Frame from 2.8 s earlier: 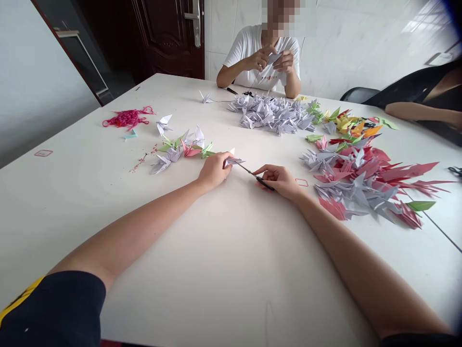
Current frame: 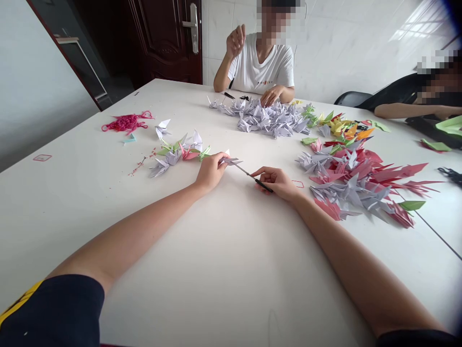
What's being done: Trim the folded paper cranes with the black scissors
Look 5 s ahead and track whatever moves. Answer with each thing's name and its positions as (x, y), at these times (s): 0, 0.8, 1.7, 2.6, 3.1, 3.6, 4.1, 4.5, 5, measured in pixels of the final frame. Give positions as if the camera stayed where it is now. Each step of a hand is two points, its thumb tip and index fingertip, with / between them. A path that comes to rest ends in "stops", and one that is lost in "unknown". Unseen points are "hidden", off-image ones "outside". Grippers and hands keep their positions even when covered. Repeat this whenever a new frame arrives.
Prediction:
black-handled scissors: (256, 179) (256, 179) (256, 179) (255, 179) (255, 174) (257, 172) (260, 169) (259, 170) (272, 158)
pale lavender paper crane: (230, 160) (229, 160) (229, 160) (228, 159) (199, 132) (198, 137) (198, 141) stops
left hand: (225, 164)/(231, 161) (226, 164)/(230, 160) (226, 164)/(231, 162) (225, 163)/(229, 160) (198, 137)/(199, 134) unknown
right hand: (254, 185)/(252, 179) (255, 185)/(252, 178) (255, 185)/(252, 179) (255, 184)/(251, 178) (257, 180)/(254, 175) (259, 177)/(255, 173) (258, 179)/(256, 168) (256, 177)/(254, 170) (271, 160)/(266, 157)

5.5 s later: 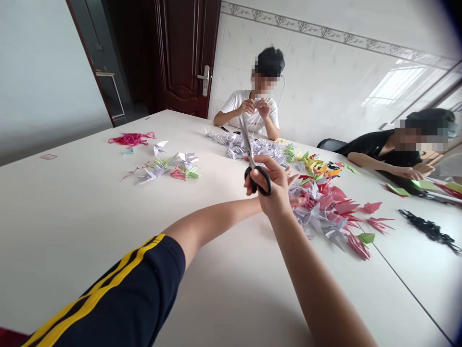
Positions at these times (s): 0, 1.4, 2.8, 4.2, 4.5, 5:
black-handled scissors: (253, 165) (258, 176) (245, 197) (239, 189) (238, 189) (235, 195)
pale lavender paper crane: hidden hidden (220, 196) (218, 186) (218, 182) (214, 178)
bunch of pink and lavender paper cranes: (306, 202) hidden (243, 193) (253, 191) stops
right hand: (253, 169)/(250, 162) (250, 175)/(257, 171) (234, 204)/(239, 195) (236, 196)/(238, 190) (235, 195)/(239, 189) (232, 200)/(236, 197)

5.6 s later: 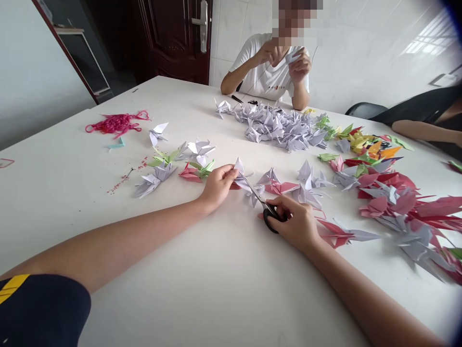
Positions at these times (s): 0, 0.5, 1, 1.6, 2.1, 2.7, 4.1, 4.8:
left hand: (240, 171)/(239, 178) (243, 180)/(248, 178) (239, 181)/(245, 181) (237, 182)/(246, 175) (236, 182)/(245, 171) stops

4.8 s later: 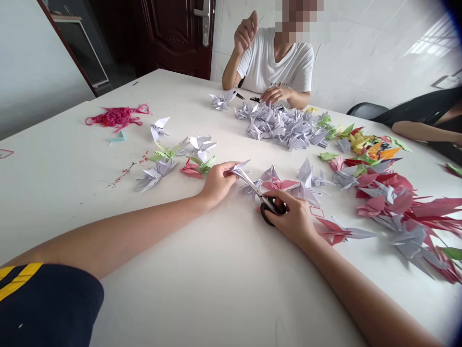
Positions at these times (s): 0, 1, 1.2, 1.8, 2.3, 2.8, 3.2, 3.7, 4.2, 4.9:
left hand: (238, 178)/(247, 167) (236, 172)/(244, 166) (237, 170)/(245, 167) (236, 168)/(246, 165) (239, 167)/(248, 168) (234, 172)/(245, 168) (230, 177)/(245, 172) (234, 170)/(240, 167) (234, 165)/(241, 165) (237, 168)/(239, 172)
right hand: (265, 208)/(264, 199) (263, 215)/(268, 209) (263, 214)/(269, 207) (262, 213)/(266, 206) (261, 213)/(265, 205) (264, 212)/(263, 204) (264, 213)/(263, 204) (266, 213)/(263, 205) (265, 212)/(262, 203) (265, 209)/(265, 201)

